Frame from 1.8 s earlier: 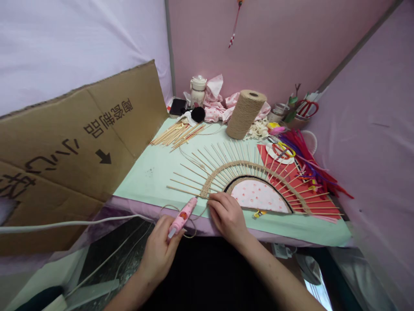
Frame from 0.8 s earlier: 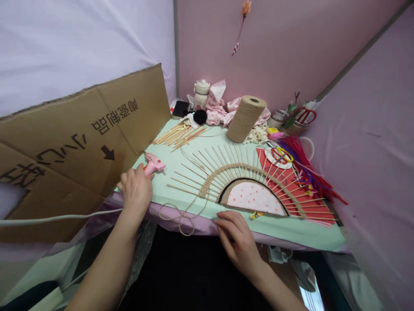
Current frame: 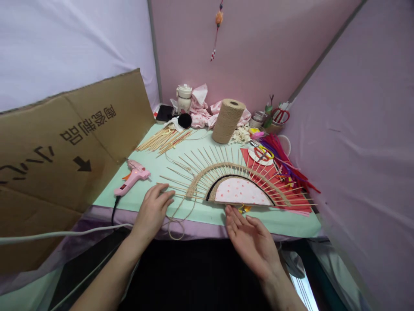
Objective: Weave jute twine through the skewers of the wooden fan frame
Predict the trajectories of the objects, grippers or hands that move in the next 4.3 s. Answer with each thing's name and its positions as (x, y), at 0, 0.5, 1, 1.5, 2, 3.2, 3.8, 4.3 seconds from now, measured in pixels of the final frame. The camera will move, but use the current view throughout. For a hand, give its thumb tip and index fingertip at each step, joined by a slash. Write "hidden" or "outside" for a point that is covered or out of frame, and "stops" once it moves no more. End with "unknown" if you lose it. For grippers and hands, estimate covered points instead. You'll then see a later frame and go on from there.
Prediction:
semicircular wooden skewer fan frame: (235, 178) (234, 176) (245, 170) (249, 163) (265, 160) (266, 158) (266, 158) (256, 156)
loose strand of jute twine: (175, 225) (175, 225) (175, 225) (182, 212) (187, 197) (166, 186) (171, 185) (194, 190)
left hand: (172, 197)/(174, 194) (167, 196)/(170, 193) (154, 203)/(150, 193) (183, 191)/(183, 188) (178, 192)/(180, 191) (151, 176)/(146, 172) (152, 178)/(153, 174) (217, 186)/(209, 185)
right hand: (243, 214)/(236, 206) (230, 194)/(228, 197) (237, 197)/(237, 195) (239, 190)/(240, 185) (245, 190)/(249, 187) (249, 194)/(254, 193) (257, 195)/(257, 191) (245, 187)/(244, 184)

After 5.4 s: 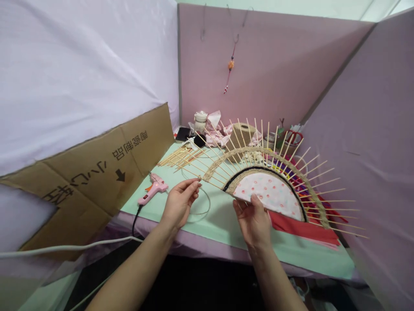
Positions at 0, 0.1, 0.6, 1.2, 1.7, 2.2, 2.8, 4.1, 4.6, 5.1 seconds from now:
semicircular wooden skewer fan frame: (264, 171) (264, 171) (264, 172) (266, 176) (268, 176) (266, 176) (259, 177) (271, 174) (269, 176) (270, 177)
loose strand of jute twine: (206, 195) (206, 195) (206, 196) (205, 197) (204, 196) (202, 201) (204, 202) (186, 192) (181, 192) (180, 191)
left hand: (199, 181)/(199, 180) (199, 181)/(199, 181) (199, 183)/(197, 184) (201, 186)/(197, 190) (185, 185)/(190, 188) (199, 191)/(200, 189) (202, 194)/(199, 190) (178, 191)/(179, 183) (172, 188)/(165, 184) (171, 183)/(168, 177)
right hand: (251, 194)/(253, 193) (251, 195)/(253, 194) (249, 197)/(251, 194) (244, 203)/(250, 201) (250, 201)/(255, 197) (256, 204)/(256, 201) (254, 206)/(253, 201) (267, 203)/(266, 198) (263, 205)/(262, 202) (264, 207)/(263, 205)

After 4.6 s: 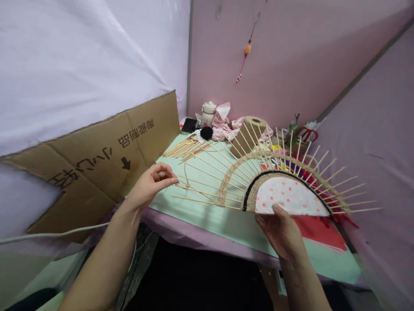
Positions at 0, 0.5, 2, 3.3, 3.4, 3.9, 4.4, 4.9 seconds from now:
semicircular wooden skewer fan frame: (281, 175) (281, 176) (290, 162) (309, 135) (331, 113) outside outside outside
loose strand of jute twine: (186, 184) (186, 183) (223, 192) (224, 176) (221, 167) (221, 156) (225, 160) (233, 167)
left hand: (178, 180)/(170, 175) (177, 175)/(173, 168) (195, 176)/(191, 167) (229, 181)/(230, 178) (229, 182)/(230, 181) (217, 164)/(213, 162) unknown
right hand: (271, 204)/(269, 200) (272, 205)/(270, 203) (278, 192)/(274, 189) (295, 164)/(289, 161) (315, 146)/(306, 144) outside/(400, 77) outside/(409, 68) (380, 89)/(369, 94)

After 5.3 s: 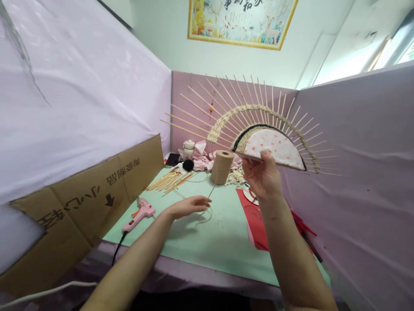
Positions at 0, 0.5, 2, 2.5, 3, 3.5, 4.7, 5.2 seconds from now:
semicircular wooden skewer fan frame: (267, 128) (250, 171) (248, 183) (252, 184) (248, 186) (238, 184) (238, 179) (239, 181)
loose strand of jute twine: (208, 206) (190, 205) (181, 206) (175, 202) (171, 199) (195, 200) (204, 208) (204, 208)
left hand: (206, 205)/(208, 200) (186, 195)/(190, 185) (188, 193)/(181, 197) (174, 192)/(173, 191) (173, 183)/(168, 185) (222, 203)/(217, 207) (194, 196)/(191, 192) (192, 208)/(191, 194)
right hand: (261, 150)/(259, 151) (250, 197)/(249, 194) (251, 215)/(248, 208) (252, 216)/(250, 207) (247, 218)/(245, 213) (235, 212)/(234, 207) (233, 202)/(232, 200) (233, 204)/(233, 203)

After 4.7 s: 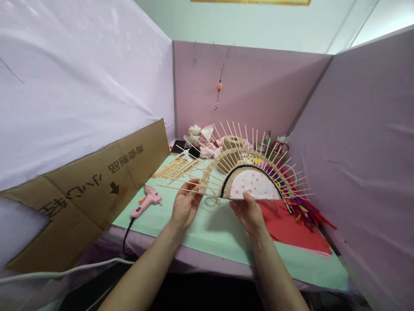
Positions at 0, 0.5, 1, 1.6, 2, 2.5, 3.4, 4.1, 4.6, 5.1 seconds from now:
semicircular wooden skewer fan frame: (250, 168) (251, 169) (242, 172) (226, 163) (226, 171) (226, 174) (204, 159) (208, 172) (200, 187) (202, 190)
loose strand of jute twine: (210, 201) (211, 201) (201, 202) (201, 202) (201, 202) (201, 202) hidden (215, 144) (209, 169) (213, 162)
left hand: (199, 185)/(197, 181) (198, 198)/(196, 183) (192, 169)/(196, 164) (177, 149)/(182, 142) (184, 153)/(189, 146) (184, 153)/(193, 147) (163, 140)/(166, 132) (188, 110)/(195, 107) (190, 132)/(200, 131) (185, 133)/(199, 132)
right hand: (242, 192)/(242, 190) (243, 194)/(243, 192) (229, 199)/(228, 197) (211, 222)/(206, 221) (198, 144)/(198, 145) (205, 144)/(205, 149) (323, 148)/(312, 151) (220, 119)/(215, 113) (210, 145)/(209, 147) (225, 150)/(223, 151)

